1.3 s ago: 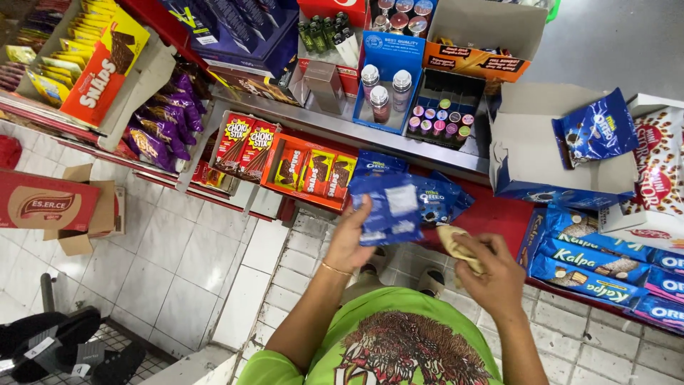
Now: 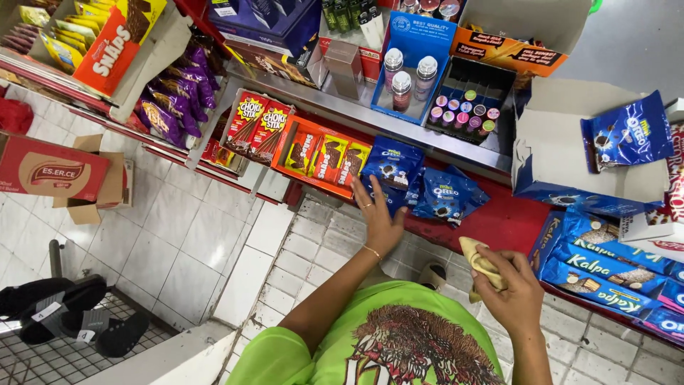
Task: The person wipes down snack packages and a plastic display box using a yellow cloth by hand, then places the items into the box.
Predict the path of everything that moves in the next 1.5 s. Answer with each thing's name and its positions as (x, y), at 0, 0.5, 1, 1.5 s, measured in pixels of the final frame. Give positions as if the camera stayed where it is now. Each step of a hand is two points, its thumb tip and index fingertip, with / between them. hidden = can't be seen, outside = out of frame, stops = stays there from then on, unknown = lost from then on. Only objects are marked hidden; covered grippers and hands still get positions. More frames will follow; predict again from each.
yellow cloth: (480, 263) (479, 261) (504, 271) (536, 287)
blue mini Oreo packet: (389, 174) (389, 171) (392, 156) (392, 156)
blue mini Oreo packet: (628, 134) (628, 134) (632, 137) (593, 139)
left hand: (404, 205)/(372, 177) (412, 208)/(396, 180) (609, 142)/(623, 137) (632, 105)/(644, 107)
right hand: (478, 274)/(483, 248) (478, 274)/(483, 247) (497, 282)/(509, 258) (524, 297)/(544, 275)

